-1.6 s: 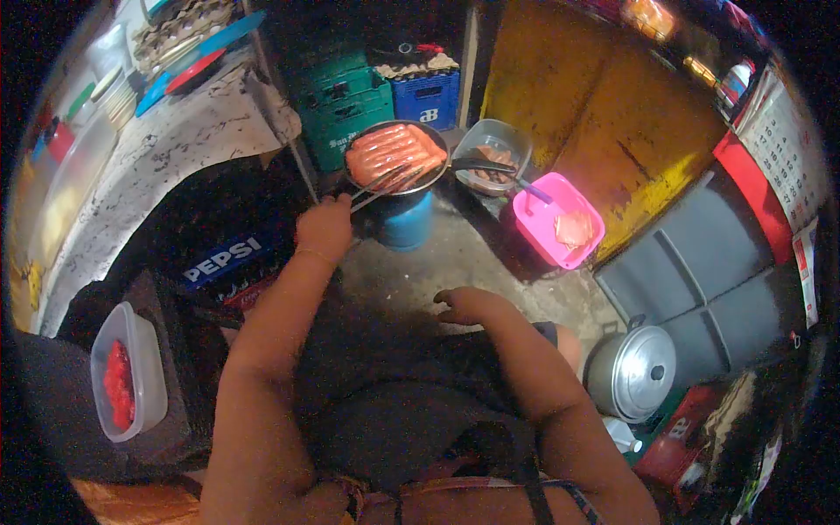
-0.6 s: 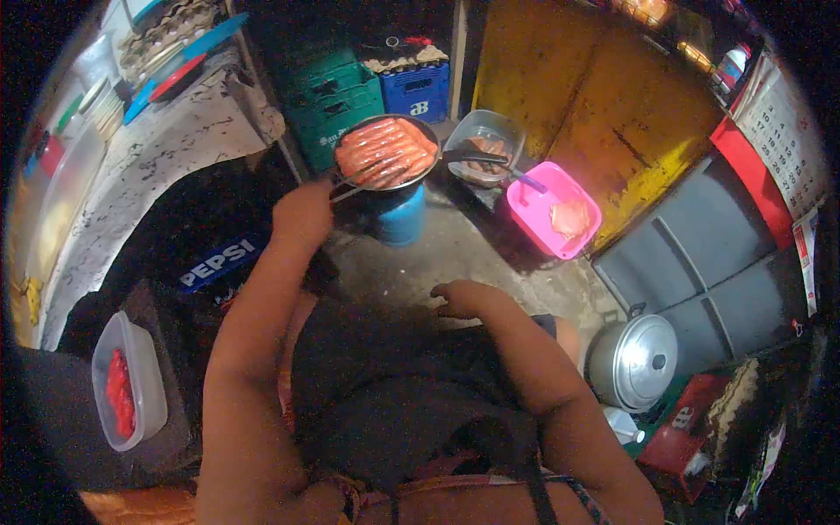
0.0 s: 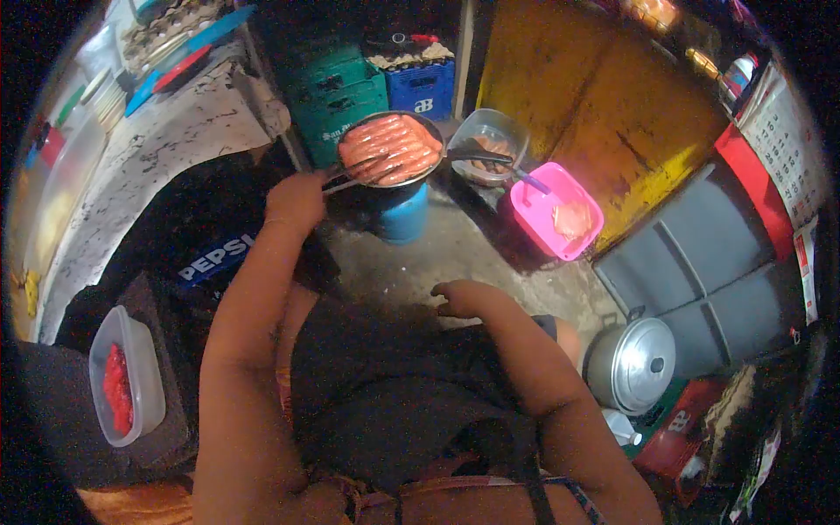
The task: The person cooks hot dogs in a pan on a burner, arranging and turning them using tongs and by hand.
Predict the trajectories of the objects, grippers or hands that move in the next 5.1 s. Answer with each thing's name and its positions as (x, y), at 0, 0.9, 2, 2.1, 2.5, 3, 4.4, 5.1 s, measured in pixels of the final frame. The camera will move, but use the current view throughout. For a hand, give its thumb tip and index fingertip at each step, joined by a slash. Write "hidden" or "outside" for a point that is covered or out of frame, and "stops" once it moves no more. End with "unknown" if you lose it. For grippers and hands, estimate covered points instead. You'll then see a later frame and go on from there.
metal tongs with red handle: (346, 177) (346, 176) (348, 170) (342, 168) (336, 149) (339, 167) (355, 148) (345, 157)
left hand: (313, 194)/(316, 185) (317, 200)/(315, 190) (320, 201)/(316, 189) (314, 193)/(311, 184) (307, 158)/(305, 157) (305, 175)/(306, 175) (327, 146)/(322, 146) (317, 164)/(314, 165)

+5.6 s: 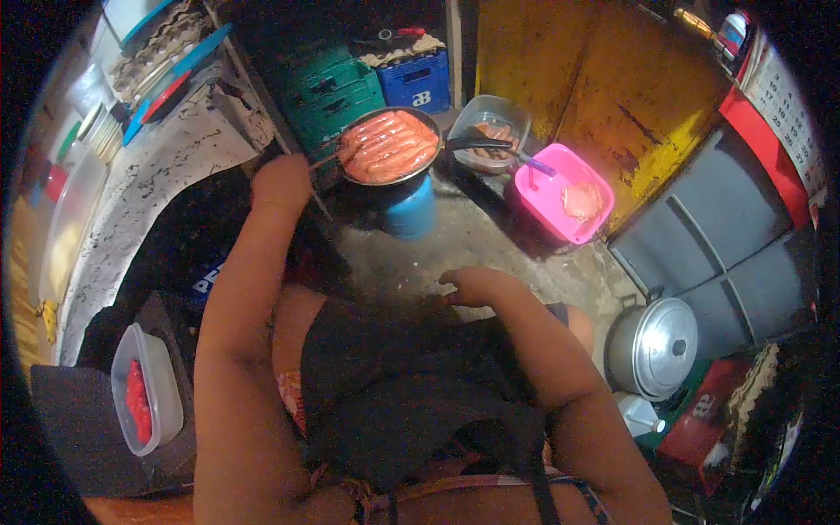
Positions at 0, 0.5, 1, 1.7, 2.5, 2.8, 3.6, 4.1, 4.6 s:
left hand: (296, 170)/(295, 173) (307, 173)/(305, 176) (301, 175)/(300, 176) (294, 181)/(294, 181) (288, 176)/(289, 175) (289, 170)/(290, 168) (303, 174)/(303, 176) (314, 186)/(309, 181) (310, 188)/(306, 181)

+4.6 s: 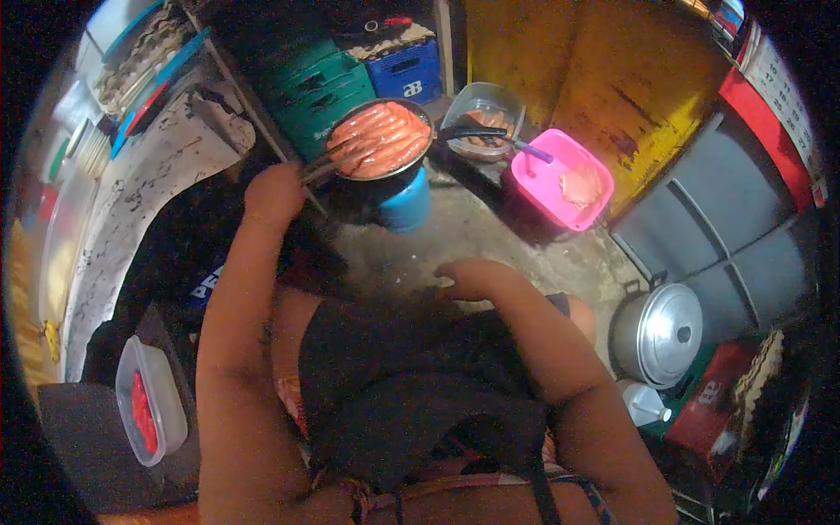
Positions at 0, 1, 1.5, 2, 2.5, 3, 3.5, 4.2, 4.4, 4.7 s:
metal tongs with red handle: (323, 164) (366, 139) (352, 149) (373, 138) (351, 140) (363, 131) (331, 168) (322, 187) (321, 192) (317, 181)
hot dog: hidden (387, 140) (387, 140) (385, 141) (376, 138) (401, 103) (379, 127) (374, 133) stops
left hand: (299, 188)/(294, 181) (337, 152)/(332, 149) (323, 169)/(320, 166) (346, 142)/(343, 144) (324, 169)/(316, 162) (350, 165)/(340, 150) (315, 216)/(304, 200) (306, 230)/(292, 214) (301, 234)/(289, 219) (299, 222)/(289, 210)

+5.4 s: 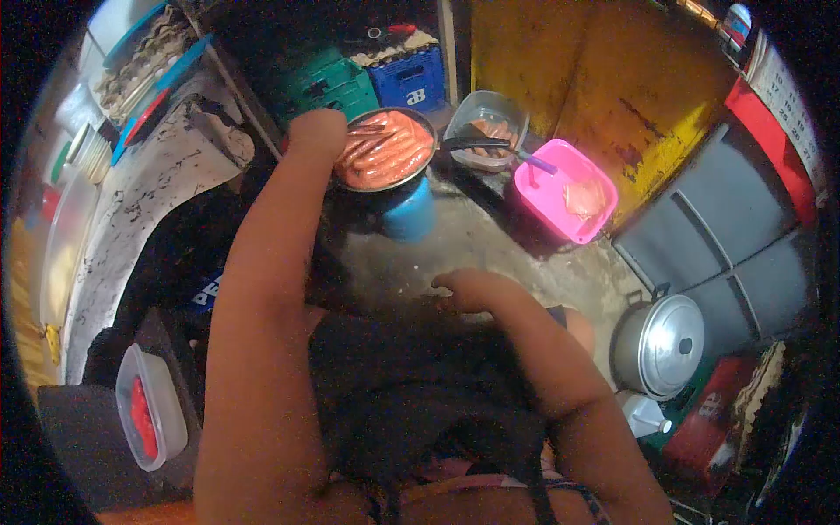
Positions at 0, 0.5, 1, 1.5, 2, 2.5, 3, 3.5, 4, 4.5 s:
metal tongs with red handle: (357, 133) (359, 136) (356, 138) (369, 132) (354, 139) (345, 133) (320, 175) (321, 192) (325, 183) (338, 169)
hot dog: (370, 133) (370, 133) (371, 137) (378, 133) (372, 136) (383, 113) (366, 131) (368, 139) stops
left hand: (330, 130)/(328, 131) (331, 138)/(327, 140) (327, 138)/(326, 139) (343, 136)/(340, 136) (326, 155)/(317, 152) (327, 176)/(316, 166) (310, 225)/(301, 215) (306, 237)/(291, 220) (307, 221)/(299, 211) (304, 198)/(307, 190)

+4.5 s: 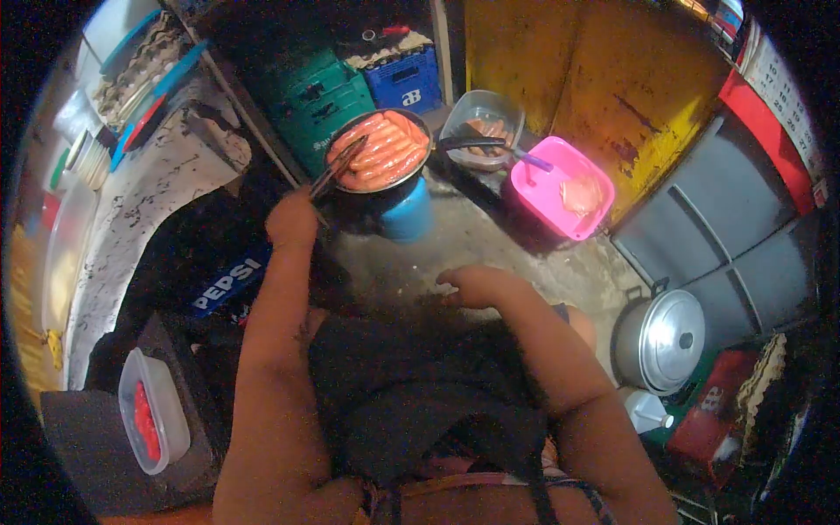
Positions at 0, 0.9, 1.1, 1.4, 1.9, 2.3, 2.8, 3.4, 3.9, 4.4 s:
metal tongs with red handle: (335, 171) (390, 153) (389, 152) (383, 152) (330, 161) (347, 140) (358, 123) (341, 125) (324, 144) (319, 168)
left hand: (302, 201)/(305, 192) (371, 182)/(362, 174) (370, 182)/(360, 173) (366, 187)/(354, 175) (312, 180)/(308, 176) (317, 147)/(316, 147) (331, 113)/(329, 114) (312, 126)/(309, 127) (291, 153)/(290, 153) (286, 178)/(285, 174)

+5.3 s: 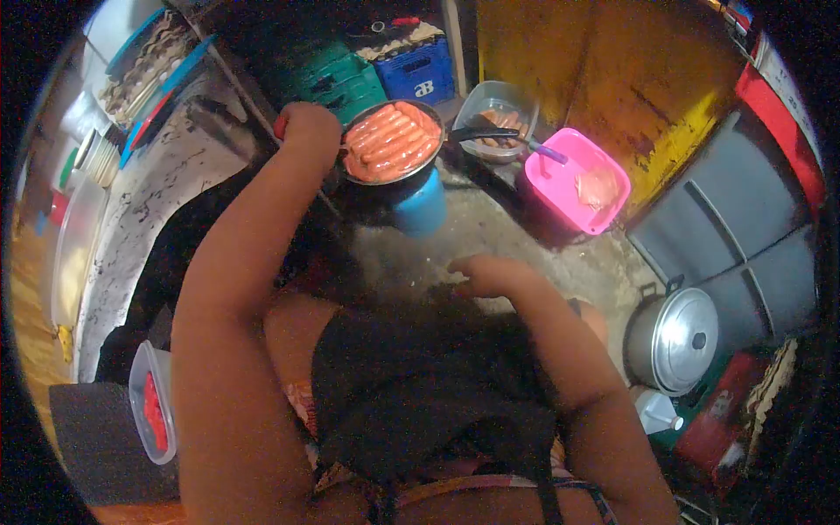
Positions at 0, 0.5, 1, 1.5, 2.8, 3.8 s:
metal tongs with red handle: (341, 148) (335, 153) (332, 165) (342, 156) (323, 159) (326, 168)
left hand: (319, 138)/(313, 134) (299, 158)/(298, 157) (304, 172)/(300, 171) (315, 158)/(311, 158) (304, 190)/(301, 192) (322, 170)/(319, 185)

